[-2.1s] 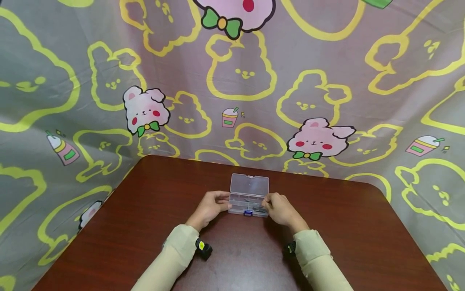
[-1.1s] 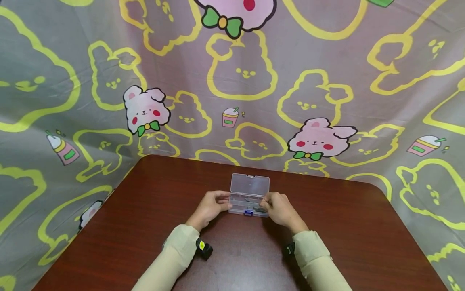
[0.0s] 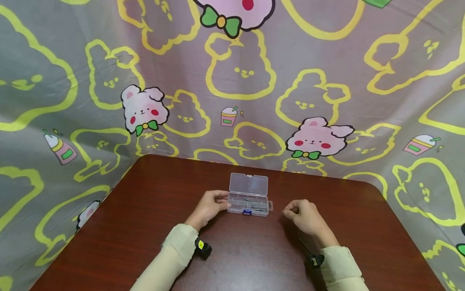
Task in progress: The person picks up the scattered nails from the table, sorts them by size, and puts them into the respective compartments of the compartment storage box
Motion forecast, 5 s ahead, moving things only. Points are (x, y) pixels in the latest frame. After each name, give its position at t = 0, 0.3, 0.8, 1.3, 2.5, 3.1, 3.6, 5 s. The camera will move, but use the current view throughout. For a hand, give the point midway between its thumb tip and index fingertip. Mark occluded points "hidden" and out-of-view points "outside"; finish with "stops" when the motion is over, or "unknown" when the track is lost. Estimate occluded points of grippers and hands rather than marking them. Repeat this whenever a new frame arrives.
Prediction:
long metal nail: (304, 244) (304, 244) (304, 244) (304, 244) (305, 239) (300, 228) (292, 222) (267, 208)
right hand: (285, 214) (289, 219) (296, 226) (302, 237) (308, 246) (302, 230) (294, 223) (271, 209)

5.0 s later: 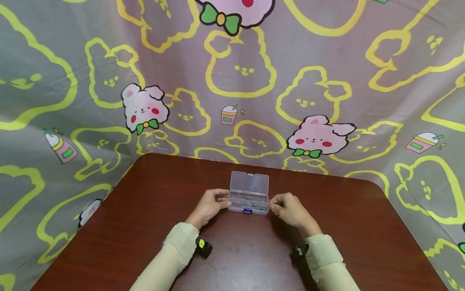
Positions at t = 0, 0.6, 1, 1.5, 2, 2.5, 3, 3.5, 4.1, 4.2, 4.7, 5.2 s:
long metal nail: (267, 207) (262, 205) (259, 206) (256, 208) hidden hidden hidden hidden hidden hidden hidden hidden
short silver nail: hidden hidden hidden hidden hidden hidden hidden hidden hidden hidden (289, 215) (279, 208)
right hand: (271, 208) (265, 206) (263, 206) (260, 207) (259, 206) (268, 205) (282, 210) (288, 217) (290, 220) (290, 220) (294, 218) (281, 207)

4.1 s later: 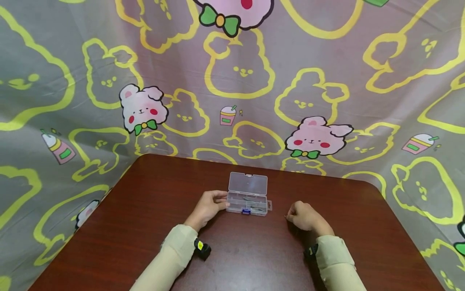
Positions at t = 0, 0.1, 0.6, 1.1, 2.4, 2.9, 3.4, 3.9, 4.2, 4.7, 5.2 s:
short silver nail: hidden hidden (287, 216) (277, 208) (245, 200) hidden hidden hidden hidden hidden hidden
right hand: (288, 220) (288, 220) (293, 218) (280, 207) (247, 202) (238, 203) (239, 203) (255, 204) (263, 206) (277, 207) (287, 213)

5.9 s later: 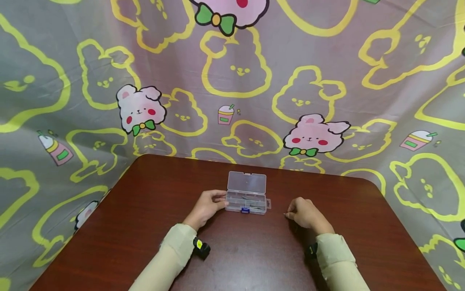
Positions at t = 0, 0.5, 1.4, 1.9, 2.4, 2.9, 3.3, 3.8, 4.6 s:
short silver nail: (286, 214) (285, 211) (268, 200) (261, 196) (253, 198) (245, 199) (242, 200) hidden hidden
right hand: (287, 217) (290, 215) (271, 200) (262, 200) (256, 201) (248, 202) (244, 202) (240, 201) (250, 201)

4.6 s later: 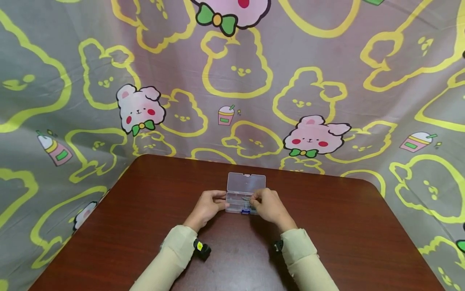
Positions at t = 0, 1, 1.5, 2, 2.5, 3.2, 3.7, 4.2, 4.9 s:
thin metal nail: hidden hidden hidden hidden (296, 237) (295, 231) (294, 222) (288, 212) (276, 206)
right hand: (250, 202) (277, 212) (286, 219) (294, 225) (297, 232) (299, 231) (297, 224) (290, 215) (278, 208)

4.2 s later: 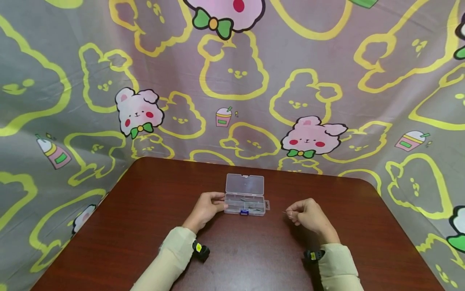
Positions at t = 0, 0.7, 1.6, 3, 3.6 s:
thin metal nail: (286, 212) (274, 206) (262, 203) (246, 202) (242, 204)
right hand: (288, 215) (276, 208) (265, 206) (250, 205) (244, 205)

